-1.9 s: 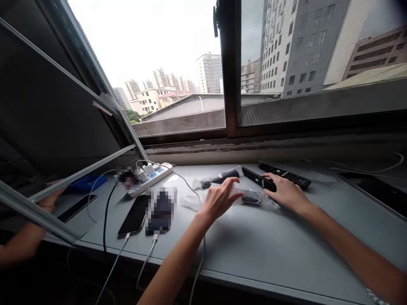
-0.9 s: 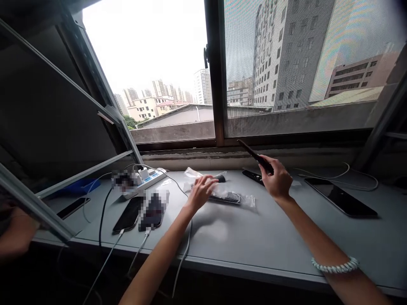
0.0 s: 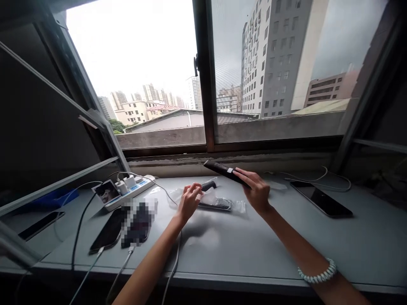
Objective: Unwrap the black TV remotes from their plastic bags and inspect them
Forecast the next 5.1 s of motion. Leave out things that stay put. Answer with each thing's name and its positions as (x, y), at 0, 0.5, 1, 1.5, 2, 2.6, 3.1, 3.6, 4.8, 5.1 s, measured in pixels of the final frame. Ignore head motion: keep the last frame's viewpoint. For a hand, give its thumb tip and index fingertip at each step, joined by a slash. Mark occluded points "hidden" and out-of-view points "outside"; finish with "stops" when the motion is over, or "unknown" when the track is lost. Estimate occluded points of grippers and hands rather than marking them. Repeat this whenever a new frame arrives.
black TV remote: (228, 173) (245, 165) (246, 180) (243, 186) (244, 187) (246, 188) (237, 190) hidden (229, 184) (228, 187)
empty clear plastic bag: (186, 197) (191, 196) (191, 198) (186, 206) (186, 208) (187, 210) (186, 209) (184, 206) (181, 211) (180, 209)
left hand: (195, 195)/(202, 195) (209, 189)/(211, 182) (218, 191)/(216, 186) (223, 201)/(220, 193) (226, 202)/(219, 196) (231, 210)/(222, 199) (229, 207)/(218, 200) (216, 202)/(217, 193) (212, 196)/(212, 190) (213, 198)/(212, 191)
right hand: (243, 179)/(232, 174) (257, 165)/(261, 163) (261, 171)/(259, 169) (256, 175)/(254, 173) unknown

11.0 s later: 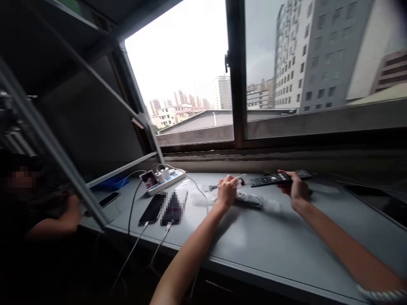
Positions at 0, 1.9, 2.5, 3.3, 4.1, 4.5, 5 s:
empty clear plastic bag: (210, 197) (213, 195) (216, 194) (218, 195) (217, 197) (216, 196) (216, 193)
left hand: (237, 184)/(241, 184) (245, 188)/(244, 188) (248, 189)/(245, 184) (255, 196)/(249, 185) (254, 196)/(249, 187) (250, 194)/(249, 191) (243, 191)/(247, 191)

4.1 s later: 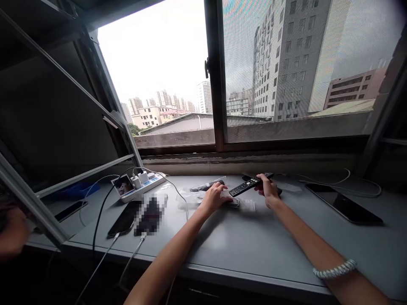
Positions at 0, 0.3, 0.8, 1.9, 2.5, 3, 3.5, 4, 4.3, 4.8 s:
left hand: (232, 199)/(228, 190) (229, 197)/(228, 194) (223, 195)/(227, 194) (224, 193)/(229, 195) (226, 194)/(230, 195) (221, 192)/(227, 192) (223, 187)/(221, 191) (231, 196)/(227, 194) (228, 197)/(227, 195) (227, 198)/(225, 197)

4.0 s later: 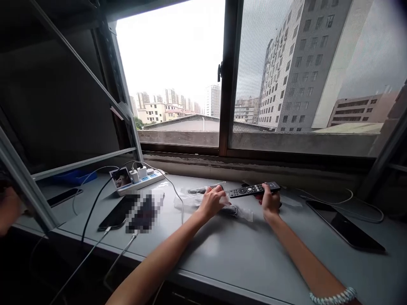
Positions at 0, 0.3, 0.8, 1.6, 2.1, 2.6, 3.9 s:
left hand: (230, 202)/(226, 200) (226, 203)/(225, 201) (225, 204)/(223, 202) (220, 199)/(222, 199) (219, 199)/(221, 199) (218, 199)/(221, 198) (214, 196)/(220, 197)
right hand: (262, 184)/(263, 185) (259, 185)/(261, 187) (252, 188)/(251, 188) (249, 189)/(243, 189) (249, 189)/(244, 189) (248, 188)/(243, 189) (255, 182)/(248, 181)

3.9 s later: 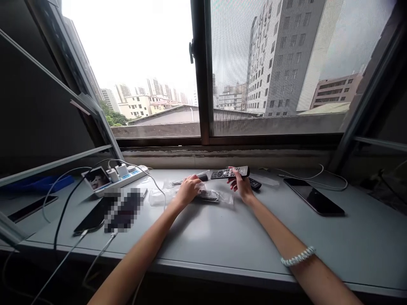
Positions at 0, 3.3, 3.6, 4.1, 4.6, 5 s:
black TV remote: (230, 173) hidden hidden (215, 185) (229, 171) (238, 173)
empty clear plastic bag: (170, 196) (191, 202) (192, 202) (176, 194) (169, 195) (170, 194)
left hand: (196, 187)/(202, 187) (215, 199)/(213, 196) (215, 198)/(214, 197) (198, 184)/(202, 186) (191, 186)/(200, 185) (196, 190)/(201, 185)

